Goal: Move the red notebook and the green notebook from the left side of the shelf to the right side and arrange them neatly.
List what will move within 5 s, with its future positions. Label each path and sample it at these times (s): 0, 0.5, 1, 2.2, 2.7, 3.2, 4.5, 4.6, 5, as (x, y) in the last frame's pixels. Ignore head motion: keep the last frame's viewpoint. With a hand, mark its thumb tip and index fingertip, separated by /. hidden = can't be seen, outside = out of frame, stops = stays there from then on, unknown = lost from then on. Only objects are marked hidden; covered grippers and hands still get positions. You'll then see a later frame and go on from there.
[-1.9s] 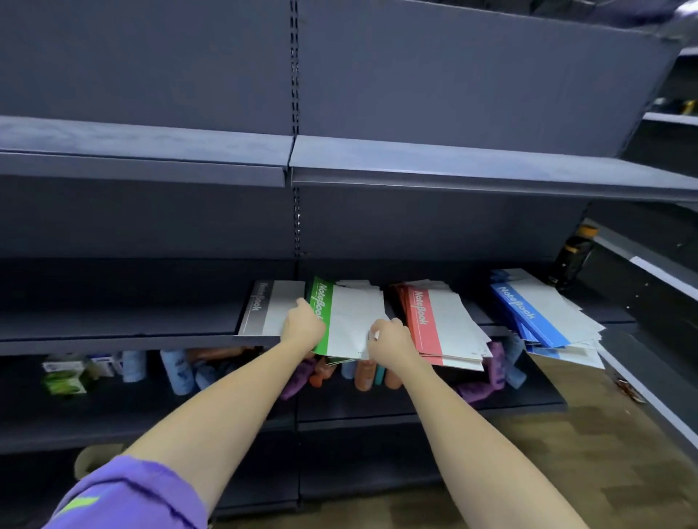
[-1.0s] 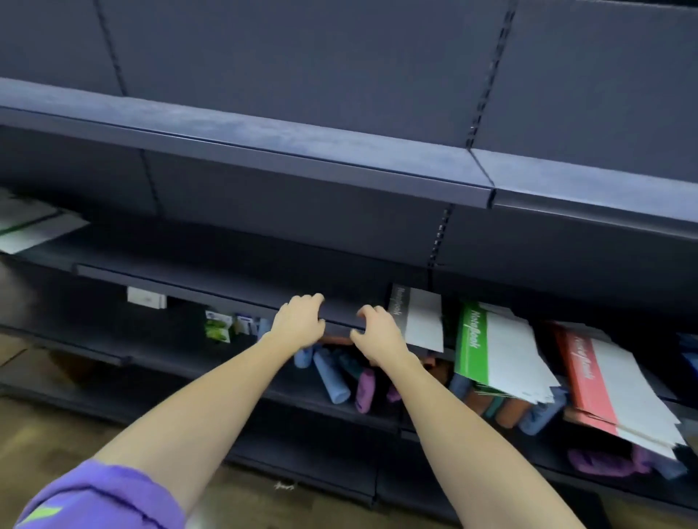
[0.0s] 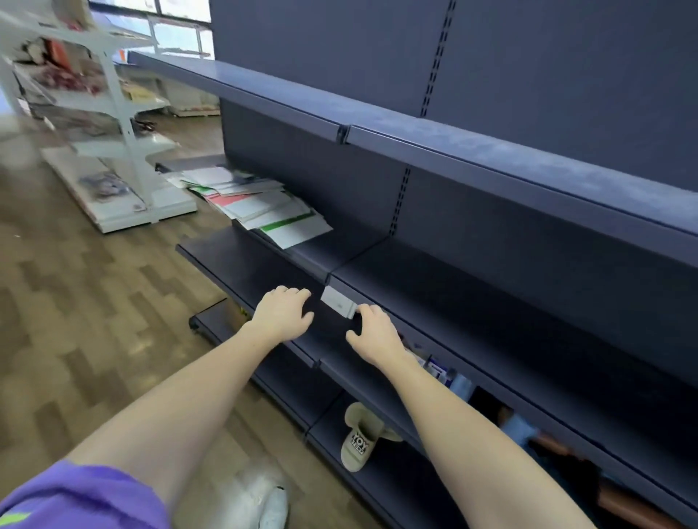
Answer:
green and white notebook: (296, 228) (296, 228) (301, 224) (317, 245) (313, 248) (320, 265) (347, 293) (362, 304) (440, 388)
red and white notebook: (251, 204) (251, 204) (251, 204) (271, 207) (276, 212) (290, 229) (326, 262) (334, 271) (396, 332)
left hand: (312, 311)/(307, 293) (254, 240)/(255, 225) (253, 225)/(260, 208) (270, 230)/(283, 214) (271, 236)/(281, 225) (284, 247)/(292, 251) (311, 250)/(322, 237) (320, 257)/(335, 240) (385, 310)/(403, 291)
right hand: (351, 331)/(358, 313) (278, 248)/(286, 237) (270, 236)/(280, 227) (293, 261)/(300, 248) (297, 257)/(314, 254) (311, 275)/(320, 277) (339, 314)/(353, 305) (354, 330)/(369, 319) (430, 438)/(453, 420)

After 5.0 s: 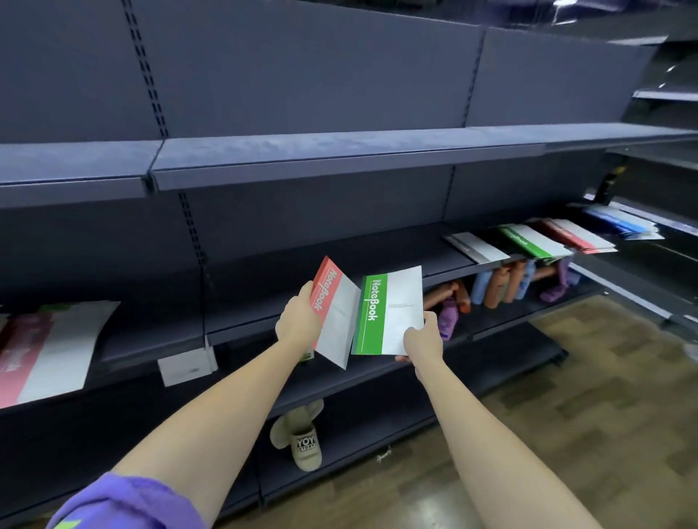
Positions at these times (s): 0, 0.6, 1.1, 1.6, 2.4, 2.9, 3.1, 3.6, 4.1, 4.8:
green and white notebook: (389, 312) (498, 310) (552, 266) (561, 249) (574, 233) (561, 231) (565, 230) (570, 228) stops
red and white notebook: (333, 312) (443, 298) (501, 256) (513, 238) (548, 227) (599, 236) (594, 236) (595, 232) (595, 231) (589, 234)
left hand: (317, 304)/(312, 282) (430, 290)/(427, 267) (491, 246)/(492, 233) (506, 228)/(503, 219) (534, 224)/(526, 213) (589, 237)/(577, 226) (586, 236)/(576, 225) (581, 241)/(573, 231) (584, 240)/(570, 235) (556, 240)/(538, 234)
right hand: (415, 337)/(412, 317) (524, 335)/(521, 315) (577, 284)/(572, 271) (580, 258)/(582, 247) (562, 233)/(558, 237) (621, 236)/(614, 232) (610, 242)/(608, 238) (603, 246)/(595, 242) (589, 252)/(586, 247) (558, 241)/(549, 234)

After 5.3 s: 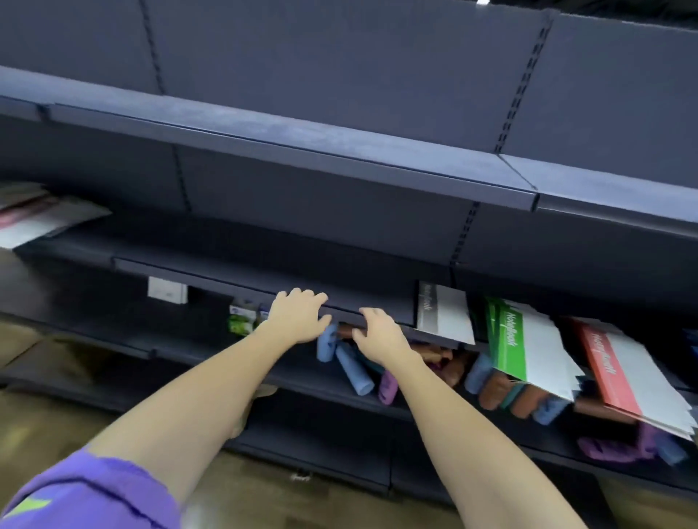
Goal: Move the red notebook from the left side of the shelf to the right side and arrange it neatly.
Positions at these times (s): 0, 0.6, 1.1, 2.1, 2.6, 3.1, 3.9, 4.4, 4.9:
pinkish-red and white notebook: (38, 221) (38, 221) (38, 221) (92, 230) (98, 239) (82, 241) (66, 243) (151, 285) (275, 353)
red and white notebook: hidden hidden hidden (11, 208) (10, 212) (5, 217) outside (89, 254) (211, 295)
left hand: (329, 315)/(324, 298) (128, 317)/(124, 302) (11, 271)/(10, 259) (36, 238)/(54, 225) (21, 250)/(45, 228) (9, 252)/(35, 237) outside/(24, 238) (92, 263)/(121, 259) (209, 325)/(232, 317)
right hand: (357, 329)/(363, 308) (160, 316)/(171, 292) (59, 264)/(69, 249) (68, 232)/(76, 236) (68, 243)/(86, 240) (40, 271)/(71, 244) (56, 261)/(60, 241) (146, 304)/(151, 273) (266, 389)/(275, 356)

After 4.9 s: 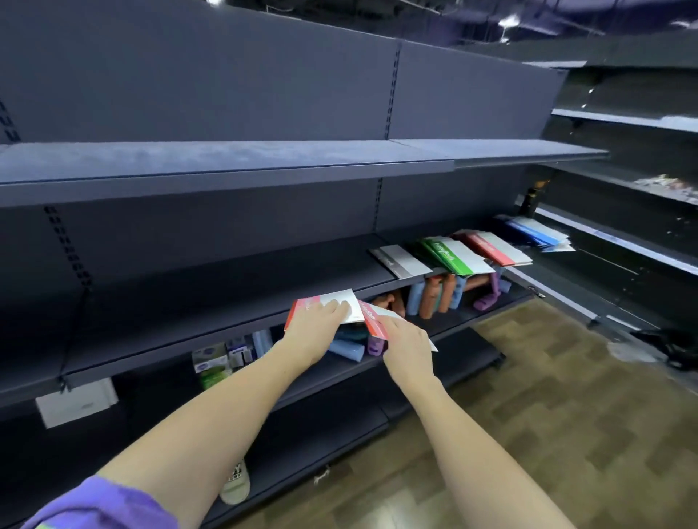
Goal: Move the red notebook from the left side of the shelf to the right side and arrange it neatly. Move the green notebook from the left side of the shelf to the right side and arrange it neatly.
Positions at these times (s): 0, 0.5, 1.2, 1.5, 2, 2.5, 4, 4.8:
pinkish-red and white notebook: (390, 324) (470, 267) (521, 240) (521, 246) (511, 243) (511, 231) hidden hidden
red and white notebook: (325, 310) (415, 250) (478, 230) (493, 235) (498, 236) (519, 243) hidden hidden
left hand: (315, 342)/(335, 323) (411, 281)/(423, 259) (470, 243)/(479, 229) (481, 248)/(489, 233) (491, 248)/(496, 232) (520, 269)/(518, 252) (352, 313)/(325, 301) (92, 418)/(39, 410)
right hand: (397, 352)/(383, 330) (477, 291)/(464, 272) (517, 273)/(517, 258) (517, 270)/(510, 256) (509, 277)/(500, 254) (532, 266)/(531, 247) (364, 303)/(354, 284) (123, 382)/(111, 358)

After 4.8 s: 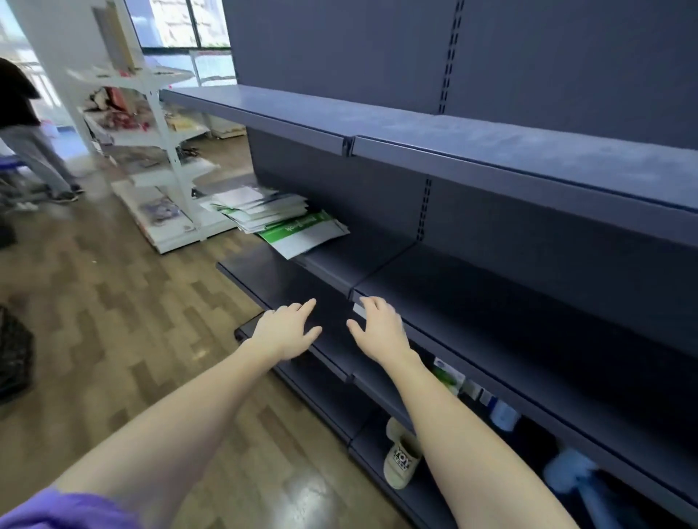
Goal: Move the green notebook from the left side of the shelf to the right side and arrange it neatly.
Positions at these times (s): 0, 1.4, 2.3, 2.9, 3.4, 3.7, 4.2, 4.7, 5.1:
green and white notebook: (304, 233) (321, 238) (324, 251) (313, 259) (317, 266) (331, 271) (422, 331) outside outside
green and white notebook: hidden (304, 223) (309, 242) (305, 248) (302, 255) (316, 256) (394, 297) (540, 436) outside
left hand: (321, 325)/(313, 296) (294, 239)/(303, 231) (290, 261)/(300, 249) (285, 275)/(301, 254) (276, 259)/(283, 245) (281, 250)/(295, 237) (350, 288)/(367, 279) (490, 420)/(507, 413) outside
right hand: (351, 320)/(363, 298) (304, 248)/(325, 254) (316, 273)/(328, 257) (321, 287)/(331, 279) (326, 291)/(332, 284) (342, 300)/(344, 286) (424, 384)/(443, 357) outside outside

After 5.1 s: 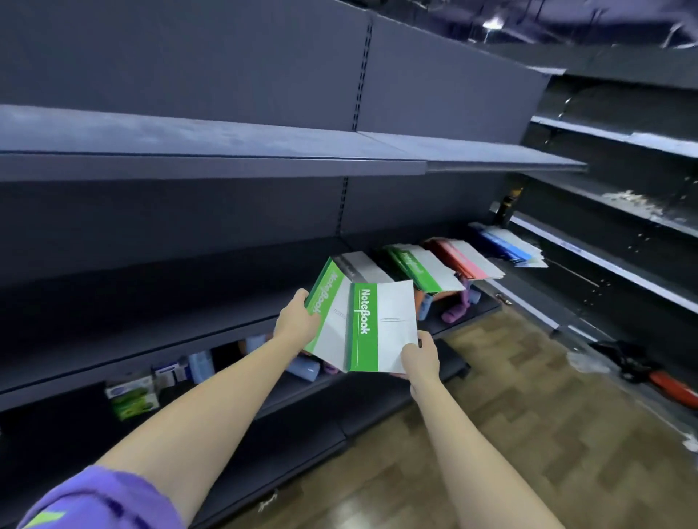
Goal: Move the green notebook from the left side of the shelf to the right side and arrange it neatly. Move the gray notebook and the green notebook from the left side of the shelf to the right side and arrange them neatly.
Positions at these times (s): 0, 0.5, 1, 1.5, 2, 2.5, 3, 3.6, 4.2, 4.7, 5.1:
green and white notebook: (383, 326) (440, 273) (440, 264) (441, 287) hidden hidden hidden hidden hidden hidden hidden
green and white notebook: (328, 313) (378, 270) (381, 268) (400, 268) (406, 270) (413, 268) (413, 268) hidden hidden hidden hidden
left hand: (313, 314)/(313, 306) (369, 263)/(365, 250) (392, 258)/(388, 255) (420, 273)/(409, 267) (411, 276)/(397, 263) (336, 299)/(318, 286) (165, 410)/(134, 397) outside outside outside outside
right hand: (412, 352)/(405, 335) (464, 289)/(464, 272) (462, 267)/(457, 263) (458, 267)/(452, 265) (442, 271)/(432, 265) (365, 295)/(356, 285) (218, 378)/(210, 363) outside outside outside outside

